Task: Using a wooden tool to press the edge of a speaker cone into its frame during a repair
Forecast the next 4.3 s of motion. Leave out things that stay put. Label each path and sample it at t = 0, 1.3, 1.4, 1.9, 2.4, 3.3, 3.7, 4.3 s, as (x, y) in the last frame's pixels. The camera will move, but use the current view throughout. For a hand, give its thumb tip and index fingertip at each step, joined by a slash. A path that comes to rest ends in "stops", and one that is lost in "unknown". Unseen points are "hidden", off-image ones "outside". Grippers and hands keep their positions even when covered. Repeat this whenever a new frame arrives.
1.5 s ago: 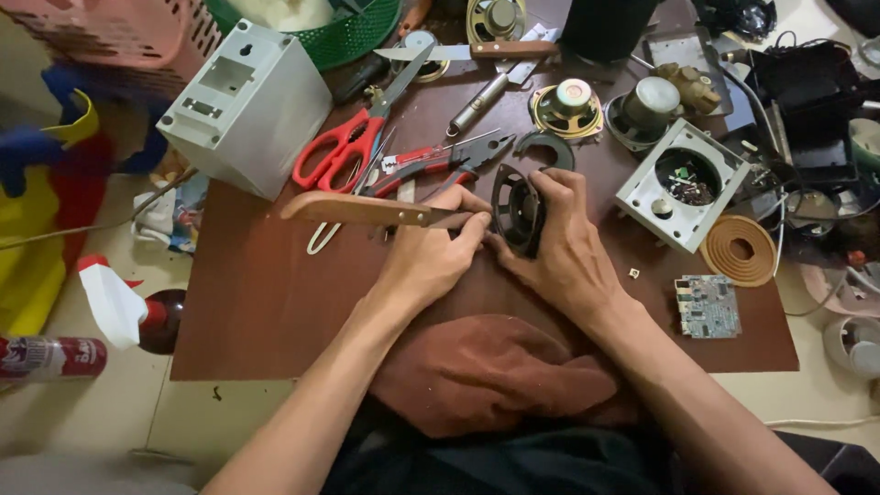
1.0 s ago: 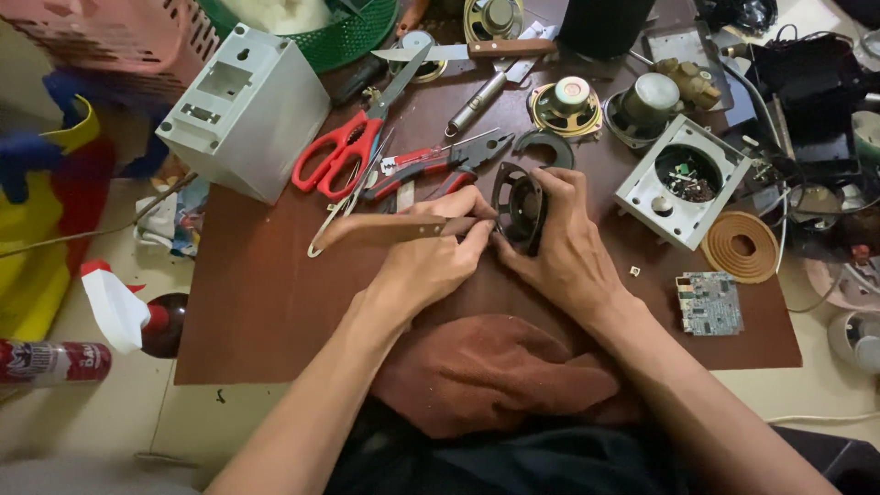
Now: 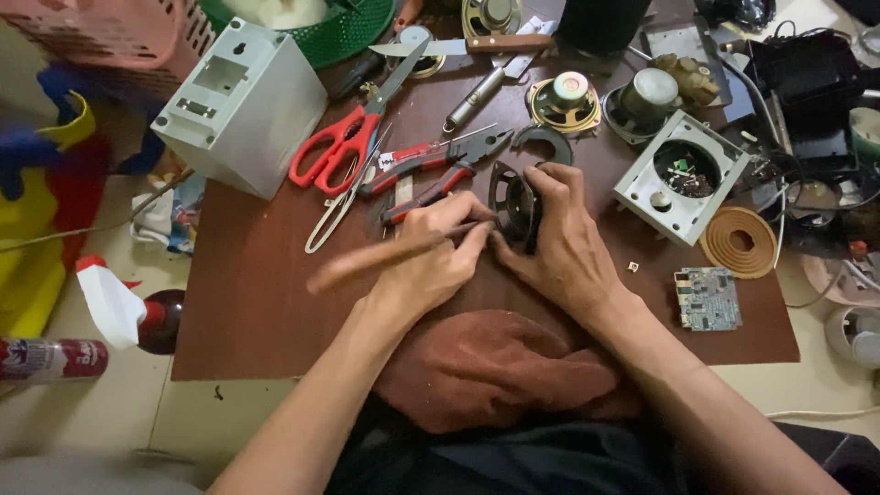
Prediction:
wooden-handled knife: (399, 250) (392, 162) (392, 138) (418, 132) (421, 137) (435, 155) (437, 170) (436, 146)
left hand: (486, 224)/(490, 225) (482, 209)/(480, 204) (481, 207)/(475, 192) (496, 190)/(492, 186) (489, 197)/(490, 198) (489, 207)/(493, 210) (493, 211)/(495, 209) (489, 203)/(493, 204)

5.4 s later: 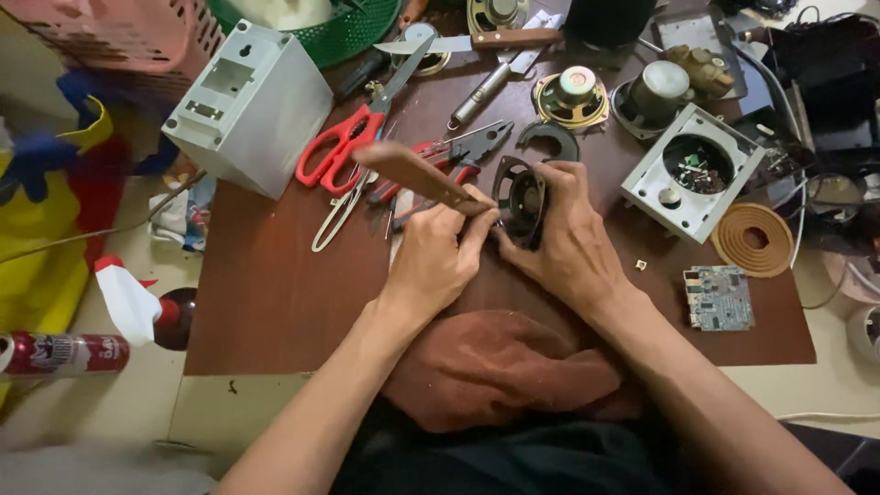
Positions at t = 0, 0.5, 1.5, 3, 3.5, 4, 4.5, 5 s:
wooden-handled knife: (424, 179) (426, 159) (394, 184) (431, 202) (450, 204) (453, 191) (448, 178) (437, 177)
black speaker frame with cone: (520, 202) (527, 194) (509, 230) (518, 205) stops
left hand: (493, 214)/(497, 214) (498, 201)/(500, 199) (476, 239)/(474, 235) (494, 225)/(496, 224) (498, 223)/(478, 238) (493, 224)/(494, 228) (493, 218)/(495, 218) (492, 218)/(494, 219)
right hand: (498, 232)/(537, 171) (500, 226)/(548, 164) (482, 262)/(519, 192) (490, 235)/(527, 167) (494, 236)/(527, 176) stops

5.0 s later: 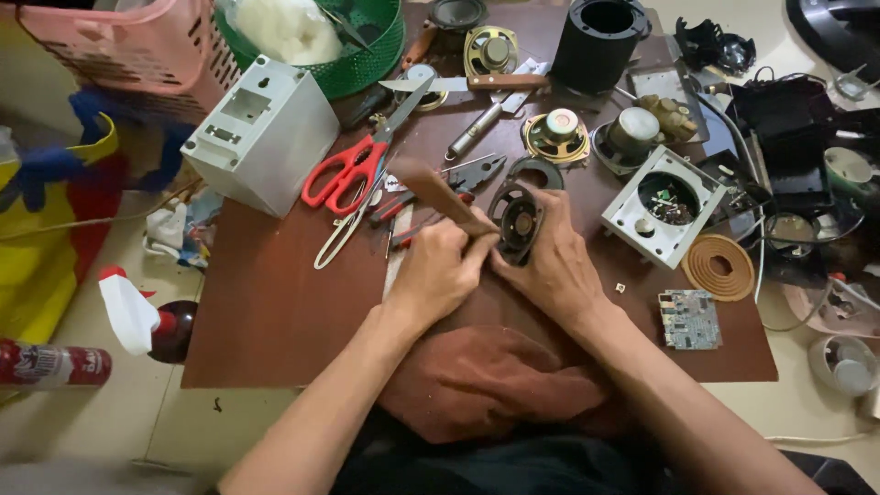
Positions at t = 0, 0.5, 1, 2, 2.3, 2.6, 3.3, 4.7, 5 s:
wooden-handled knife: (443, 198) (444, 206) (433, 198) (415, 184) (417, 187) (433, 192) (416, 178) (429, 204) (455, 246)
left hand: (491, 236)/(493, 236) (490, 242)/(491, 242) (489, 231)/(493, 232) (485, 221)/(487, 222) (487, 219)/(489, 221) (491, 228)/(493, 227) (488, 220)/(490, 218) (492, 232)/(491, 238) (494, 241)/(499, 247)

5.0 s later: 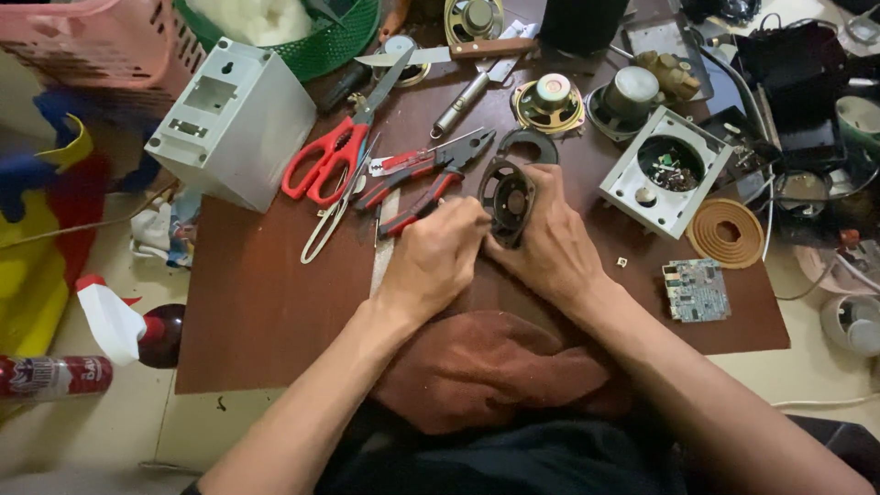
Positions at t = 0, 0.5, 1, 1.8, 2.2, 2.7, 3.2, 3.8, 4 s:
wooden-handled knife: (443, 231) (439, 217) (426, 208) (444, 244) (414, 243) (427, 252) (411, 231) (447, 219) (459, 221)
right hand: (487, 234)/(519, 175) (484, 229)/(516, 171) (483, 228)/(517, 171) (488, 231)/(518, 172) (485, 227)/(521, 165) (489, 238)/(532, 171) (484, 243)/(525, 182) (485, 240)/(523, 190) (488, 233)/(522, 193)

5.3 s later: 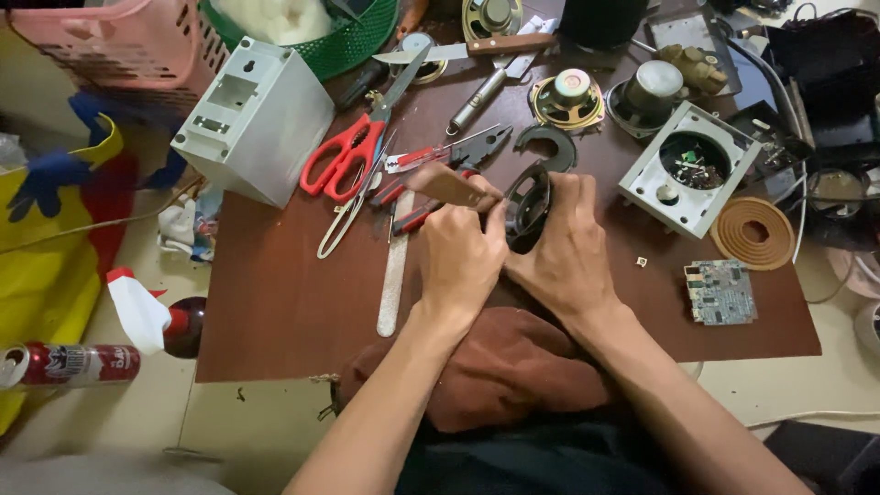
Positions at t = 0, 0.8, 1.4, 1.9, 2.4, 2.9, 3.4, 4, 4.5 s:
wooden-handled knife: (457, 190) (453, 168) (448, 86) (426, 101) (437, 92) (451, 93) (456, 94) (440, 99) (429, 106)
left hand: (510, 201)/(498, 209) (503, 201)/(491, 207) (503, 191)/(499, 189) (493, 189)/(489, 186) (500, 190)/(497, 191) (502, 189)/(497, 194) (500, 197)/(495, 203) (497, 194)/(492, 198) (498, 195)/(496, 189)

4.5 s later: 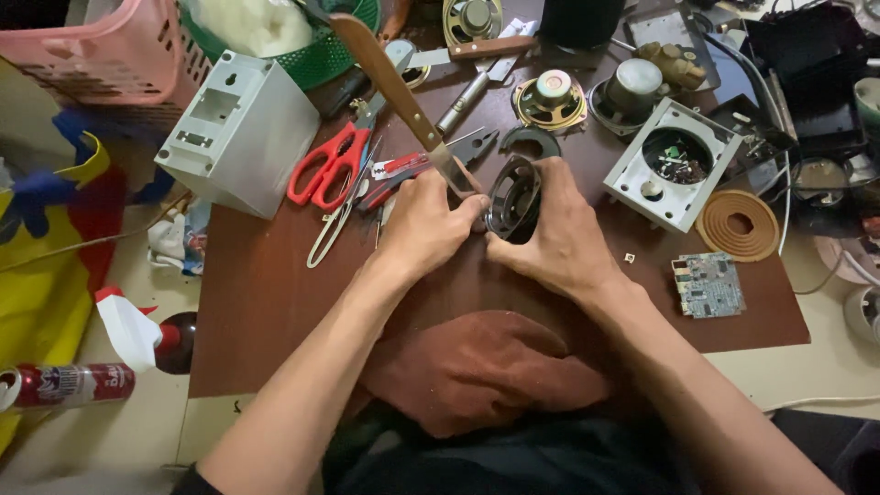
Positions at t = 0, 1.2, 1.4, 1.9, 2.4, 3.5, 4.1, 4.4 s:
wooden-handled knife: (411, 113) (408, 134) (390, 145) (388, 144) (384, 154) (379, 161) (380, 166) (379, 185)
left hand: (484, 199)/(482, 192) (482, 211)/(482, 208) (478, 207)/(475, 200) (479, 207)/(476, 200) (480, 206)/(479, 200) (476, 212)/(474, 204) (477, 222)/(468, 219) (479, 217)/(474, 208)

